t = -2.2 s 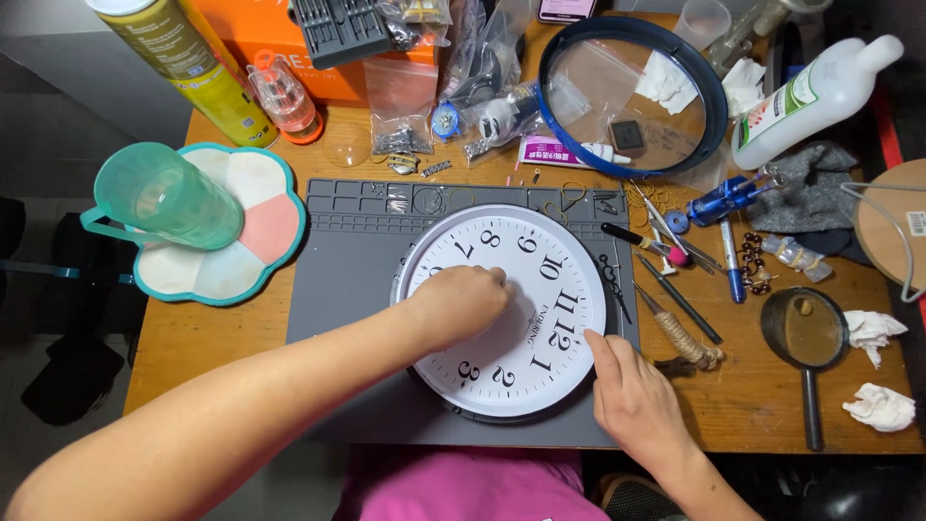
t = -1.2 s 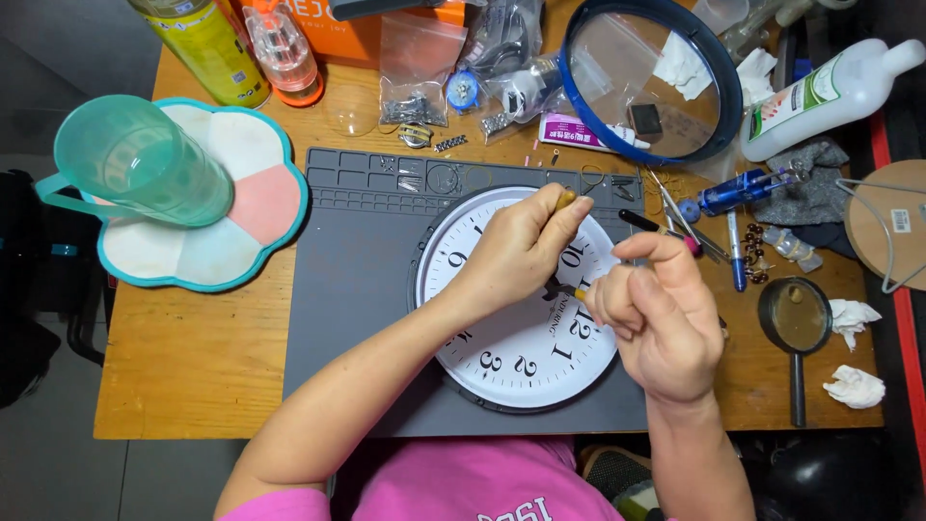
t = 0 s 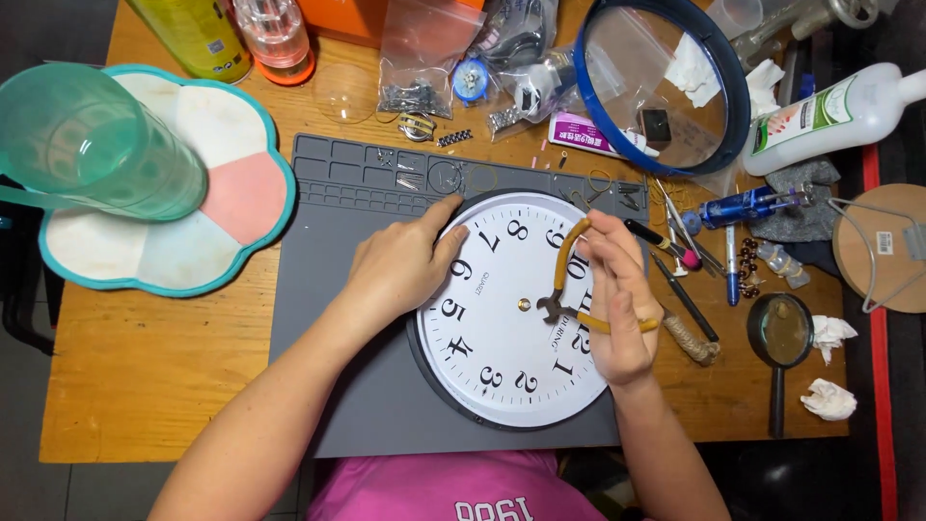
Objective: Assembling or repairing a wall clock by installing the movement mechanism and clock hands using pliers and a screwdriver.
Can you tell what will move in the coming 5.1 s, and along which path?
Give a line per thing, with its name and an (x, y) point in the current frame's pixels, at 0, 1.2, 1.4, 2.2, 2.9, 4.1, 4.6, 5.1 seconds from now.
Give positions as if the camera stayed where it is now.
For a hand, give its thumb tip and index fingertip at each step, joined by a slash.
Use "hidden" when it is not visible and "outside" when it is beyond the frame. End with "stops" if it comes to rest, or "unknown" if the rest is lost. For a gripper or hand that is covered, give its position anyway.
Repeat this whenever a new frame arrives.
white wall clock with black rim: (521, 305) (525, 311) (525, 311) (526, 300) (540, 297) (530, 300) stops
yellow-handled pliers: (576, 295) (592, 296) (585, 305) (586, 291) (571, 284) (551, 288) stops
left hand: (454, 232)/(450, 203) (592, 261)/(599, 249) (589, 265)/(594, 253) (462, 224)/(481, 187) (468, 221)/(484, 203) (464, 220)/(483, 204) (461, 222)/(479, 202) (462, 224)/(476, 196)
right hand: (627, 290)/(592, 243) (631, 372)/(605, 276) (611, 372)/(594, 275) (624, 325)/(602, 237) (595, 326)/(572, 243) (572, 327)/(576, 238) (578, 328)/(564, 246) (583, 325)/(561, 249)

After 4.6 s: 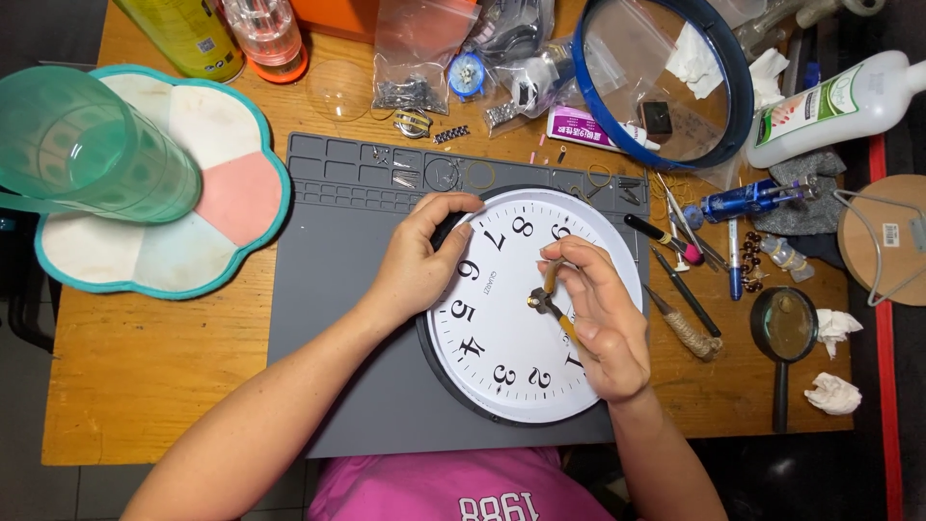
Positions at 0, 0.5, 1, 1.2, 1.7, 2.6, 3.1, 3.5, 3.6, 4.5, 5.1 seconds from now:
white wall clock with black rim: (531, 304) (532, 303) (532, 303) (532, 301) (533, 303) (543, 318) (543, 318) (539, 313) (540, 313) (545, 312) (561, 305)
yellow-handled pliers: (553, 297) (554, 297) (551, 294) (551, 292) (556, 290) (561, 300) (555, 307) (557, 311) (558, 311) (568, 307) (609, 284)
left hand: (461, 224)/(479, 204) (462, 227)/(476, 198) (462, 224)/(476, 200) (462, 224)/(477, 198) (471, 221)/(483, 194) (562, 263)/(561, 216) (543, 288)/(548, 270) (432, 284)/(431, 240) (427, 282)/(431, 240) (462, 317)/(423, 256) (471, 315)/(502, 283)
right hand: (580, 333)/(565, 250) (585, 330)/(562, 253) (588, 330)/(545, 262) (588, 324)/(539, 268) (593, 307)/(535, 257) (607, 328)/(576, 232) (589, 339)/(548, 261) (598, 338)/(544, 275) (599, 340)/(544, 275) (603, 328)/(546, 271) (671, 292)/(633, 231)

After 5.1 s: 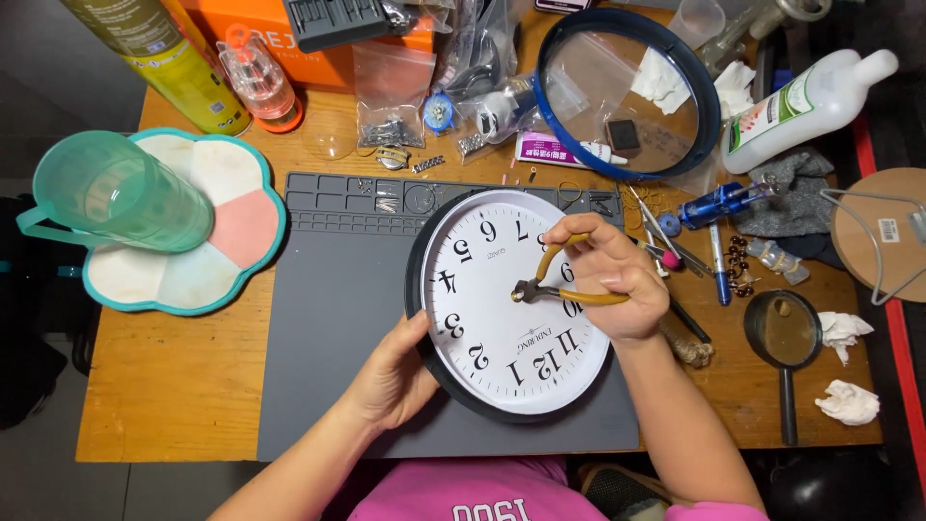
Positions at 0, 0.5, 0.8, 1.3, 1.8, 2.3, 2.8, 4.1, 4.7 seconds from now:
white wall clock with black rim: (512, 302) (511, 275) (517, 271) (509, 277) (502, 266) (503, 266) (497, 268) (489, 288) (492, 291)
yellow-handled pliers: (553, 281) (555, 261) (562, 252) (547, 260) (542, 260) (547, 257) (538, 259) (521, 277) (502, 281)
left hand: (428, 313)/(465, 288) (450, 313)/(488, 287) (466, 321)/(498, 295) (458, 339)/(497, 301) (390, 233)/(504, 242) (410, 263)/(490, 248) (402, 247)/(484, 246) (530, 238)/(536, 216) (418, 286)/(394, 270)
right hand: (610, 285)/(570, 230) (610, 276)/(597, 194) (613, 263)/(621, 186) (595, 297)/(572, 211) (585, 311)/(581, 204) (581, 308)/(569, 203) (563, 316)/(550, 208) (539, 320)/(526, 261) (523, 325)/(501, 236)

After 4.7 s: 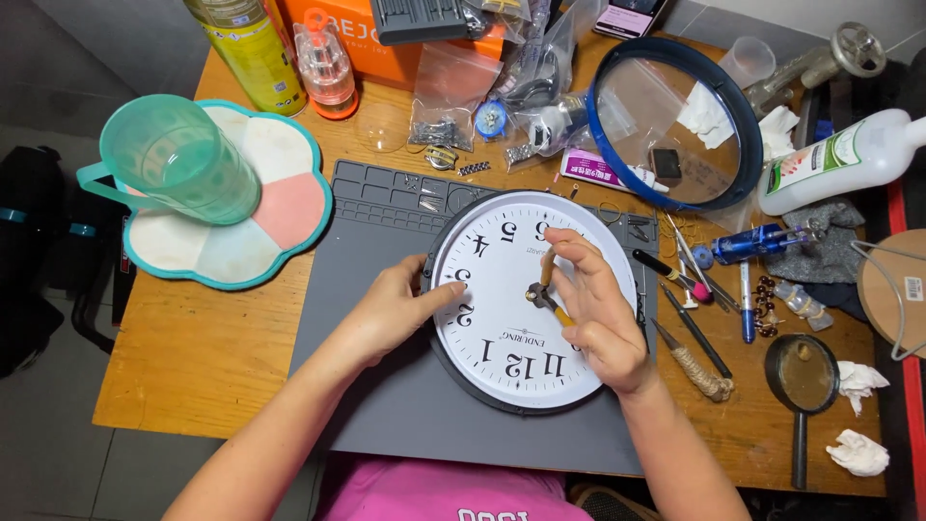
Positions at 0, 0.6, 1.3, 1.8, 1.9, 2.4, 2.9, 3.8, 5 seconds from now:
yellow-handled pliers: (551, 291) (572, 284) (561, 276) (588, 273) (640, 289) (670, 325) (643, 300) (574, 282) (568, 284)
left hand: (460, 285)/(431, 267) (474, 275)/(518, 277) (470, 318)/(506, 281) (477, 323)/(516, 289) (472, 321)/(512, 286) (468, 318)/(509, 282) (468, 312)/(514, 288) (470, 314)/(511, 288) (473, 323)/(512, 293)
right hand: (567, 337)/(557, 246) (603, 331)/(596, 237) (595, 324)/(580, 251) (619, 266)/(630, 255) (665, 266)/(678, 237) (757, 277)/(659, 256) (723, 280)/(700, 210) (578, 321)/(605, 221) (571, 331)/(599, 225)

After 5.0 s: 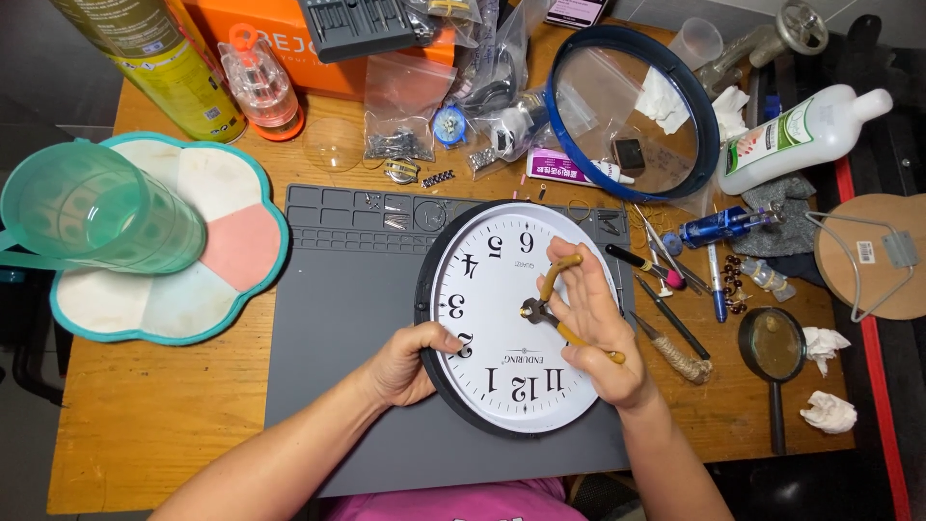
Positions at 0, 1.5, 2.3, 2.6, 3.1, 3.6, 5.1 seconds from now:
white wall clock with black rim: (521, 316) (528, 314) (523, 326) (526, 357) (523, 441) (534, 408) (516, 331)
yellow-handled pliers: (554, 305) (560, 303) (559, 322) (561, 356) (563, 470) (567, 433) (561, 319)
left hand: (460, 353)/(495, 313) (456, 344)/(492, 314) (436, 368)/(478, 325) (436, 372)/(483, 338) (428, 376)/(483, 385) (420, 367)/(484, 352) (424, 337)/(468, 312)
right hand: (562, 353)/(579, 243) (567, 334)/(575, 239) (575, 358)/(572, 270) (580, 391)/(562, 306) (597, 503)/(498, 455) (613, 455)/(507, 392) (561, 439)/(635, 210)

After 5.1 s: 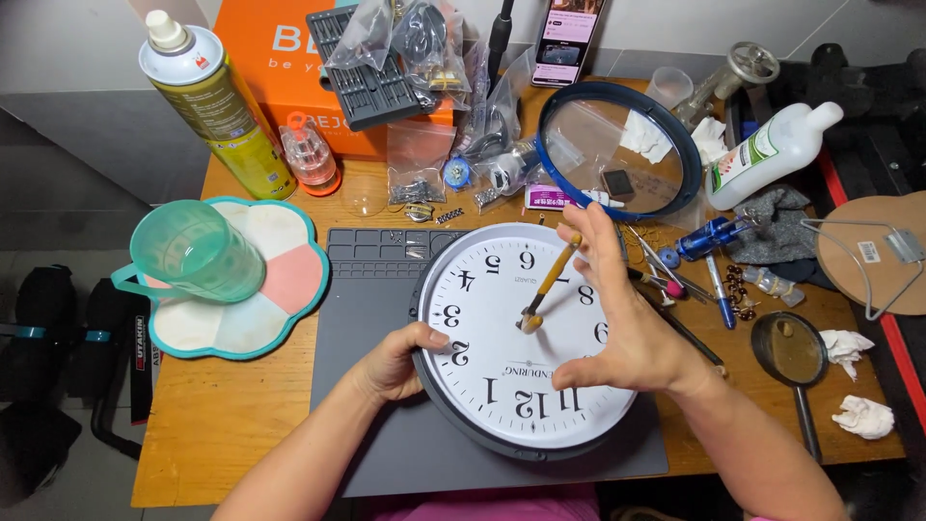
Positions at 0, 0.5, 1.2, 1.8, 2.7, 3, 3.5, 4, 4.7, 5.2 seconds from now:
white wall clock with black rim: (524, 334) (521, 323) (530, 328) (497, 286) (518, 312) (516, 312) (521, 310) (518, 309) (507, 334) (503, 326)
yellow-handled pliers: (541, 297) (534, 292) (540, 299) (520, 269) (533, 298) (520, 306) (551, 288) (671, 270) (748, 351) (735, 335)
left hand: (442, 342)/(481, 322) (455, 344)/(482, 322) (450, 355)/(481, 333) (463, 345)/(481, 311) (475, 366)/(491, 340) (475, 367)/(490, 344) (470, 363)/(493, 332) (464, 361)/(487, 335) (487, 414)/(477, 362) (475, 392)/(484, 386)
right hand: (548, 395)/(593, 207) (533, 330)/(561, 214) (555, 310)/(559, 234) (575, 273)/(566, 251) (527, 270)/(523, 268) (530, 303)/(520, 307) (607, 321)/(588, 315) (747, 294)/(744, 281) (755, 379)/(757, 369) (728, 378)/(732, 363)

